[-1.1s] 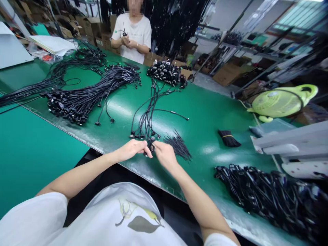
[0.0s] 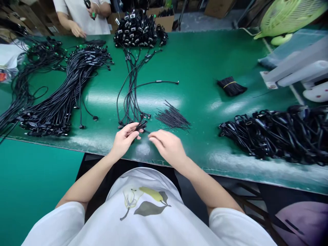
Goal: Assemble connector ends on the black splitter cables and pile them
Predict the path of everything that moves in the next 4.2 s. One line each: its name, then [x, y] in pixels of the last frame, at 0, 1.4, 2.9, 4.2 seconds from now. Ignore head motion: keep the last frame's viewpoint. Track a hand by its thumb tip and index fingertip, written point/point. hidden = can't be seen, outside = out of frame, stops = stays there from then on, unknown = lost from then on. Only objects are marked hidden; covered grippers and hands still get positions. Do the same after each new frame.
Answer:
black cable with connectors: [140, 126] [173, 133] hidden hidden
black cable with connectors: [137, 87] [137, 87] [130, 91] [144, 136]
left hand: [140, 133]/[141, 125] [162, 138]/[163, 127] [125, 145]/[127, 141] [127, 146]/[136, 144]
right hand: [147, 138]/[146, 140] [181, 143]/[182, 136] [123, 87]/[123, 89] [137, 140]/[143, 138]

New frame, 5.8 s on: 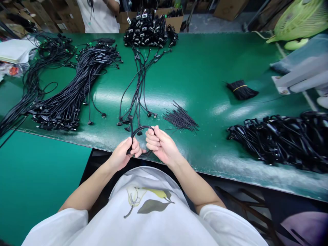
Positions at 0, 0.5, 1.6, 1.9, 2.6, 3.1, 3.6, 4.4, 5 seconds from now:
black cable with connectors: [141, 137] [151, 133] [156, 144] [151, 129] [136, 122] [134, 127] [156, 142] [165, 132] [161, 130]
black twist tie: hidden hidden hidden hidden hidden hidden hidden [195, 123] [158, 134]
left hand: [134, 137]/[135, 149] [149, 142]/[149, 139] [156, 139]/[161, 152] [149, 128]/[152, 142] [132, 119]/[141, 132] [138, 124]/[139, 135] [156, 138]/[160, 146] [167, 134]/[166, 136] [159, 135]/[160, 137]
right hand: [154, 124]/[152, 135] [147, 122]/[152, 122] [158, 113]/[158, 125] [157, 122]/[156, 113] [143, 143]/[138, 138] [143, 148]/[137, 141] [157, 122]/[157, 138] [198, 122]/[197, 124] [160, 142]/[158, 142]

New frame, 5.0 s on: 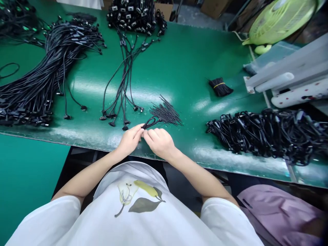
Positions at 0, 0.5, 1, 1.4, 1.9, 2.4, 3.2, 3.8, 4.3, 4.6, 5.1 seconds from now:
black cable with connectors: [147, 126] [131, 154] [128, 126] [139, 123] [135, 130] [135, 124] outside hidden hidden hidden hidden
black cable with connectors: [118, 68] [118, 68] [118, 68] [118, 68] [118, 68] [118, 68] [118, 68] [118, 68] [118, 68] [111, 87] [117, 80]
black twist tie: [143, 130] [135, 128] [128, 126] [139, 127] [134, 131] [134, 126] hidden hidden hidden hidden hidden
left hand: [144, 131]/[145, 133] [142, 150]/[137, 152] [126, 120]/[137, 126] [134, 132]/[141, 138] [133, 129]/[141, 140] [142, 126]/[144, 127] [147, 134]/[153, 123] [127, 129]/[130, 124] [99, 118]/[92, 107] [95, 122]/[98, 116] [98, 127]/[100, 128]
right hand: [145, 138]/[143, 138] [141, 151]/[140, 146] [131, 129]/[133, 132] [141, 126]/[144, 134] [139, 128]/[140, 134] [142, 139]/[144, 141] [323, 133]/[326, 128] [164, 116]/[161, 117] [109, 84]/[103, 83] [101, 102]/[98, 105] [113, 68]/[114, 70]

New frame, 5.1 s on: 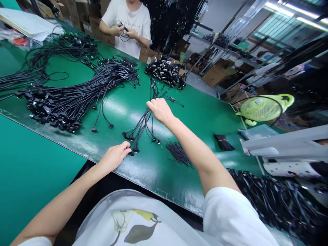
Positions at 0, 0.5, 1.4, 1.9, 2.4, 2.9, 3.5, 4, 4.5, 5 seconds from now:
black cable with connectors: [147, 111] [161, 127] [137, 127] [150, 145] [151, 156] [142, 154] [142, 155] [136, 132] [140, 130] [151, 153]
left hand: [128, 149]/[127, 150] [99, 141]/[97, 149] [118, 135]/[125, 137] [157, 159]/[156, 160] [158, 160]/[154, 168] [141, 146]/[139, 159] [138, 154]/[145, 152] [124, 134]/[131, 138] [133, 142]/[138, 140] [160, 164]/[157, 167]
right hand: [153, 105]/[151, 105] [211, 114]/[211, 109] [193, 145]/[186, 145] [160, 175]/[160, 180] [173, 150]/[167, 157] [157, 167]/[152, 163] [176, 163]/[171, 157] [181, 168]/[176, 159] [191, 166]/[187, 163] [175, 158]/[167, 160]

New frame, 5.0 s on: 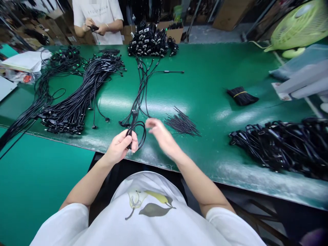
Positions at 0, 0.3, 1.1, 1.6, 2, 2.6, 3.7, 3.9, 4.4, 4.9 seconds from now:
black cable with connectors: [135, 132] [141, 139] [145, 146] [148, 151] [147, 152] [164, 157] [160, 132] [155, 139] [148, 155] [147, 127]
left hand: [134, 138]/[137, 142] [138, 140]/[139, 149] [152, 157]/[155, 152] [149, 146]/[156, 153] [153, 145]/[151, 154] [164, 158]/[160, 163] [159, 137]/[161, 137] [158, 140]/[158, 145] [157, 153]/[155, 153] [147, 124]/[152, 127]
right hand: [150, 128]/[148, 133] [153, 129]/[153, 139] [146, 130]/[144, 133] [152, 126]/[149, 136] [152, 145]/[152, 137] [166, 157]/[169, 159] [160, 143]/[157, 144] [157, 148]/[152, 145] [155, 151]/[159, 151] [153, 129]/[152, 132]

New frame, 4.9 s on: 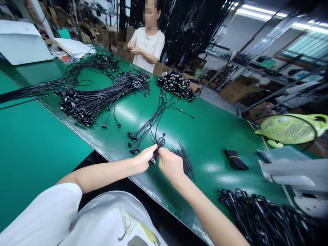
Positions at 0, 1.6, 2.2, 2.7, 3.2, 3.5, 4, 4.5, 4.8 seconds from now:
black cable with connectors: [157, 150] [171, 158] [234, 187] outside hidden hidden hidden hidden hidden
black cable with connectors: hidden hidden hidden hidden hidden [145, 127] [153, 108] [144, 75] [131, 84]
left hand: [158, 146]/[162, 152] [174, 164]/[171, 162] unknown
right hand: [162, 154]/[159, 156] [177, 166]/[171, 158] [260, 204]/[249, 196] outside [172, 142]/[168, 139] [145, 122]/[140, 120] [159, 104]/[154, 104] [174, 78]/[167, 82] [171, 86]/[169, 89]

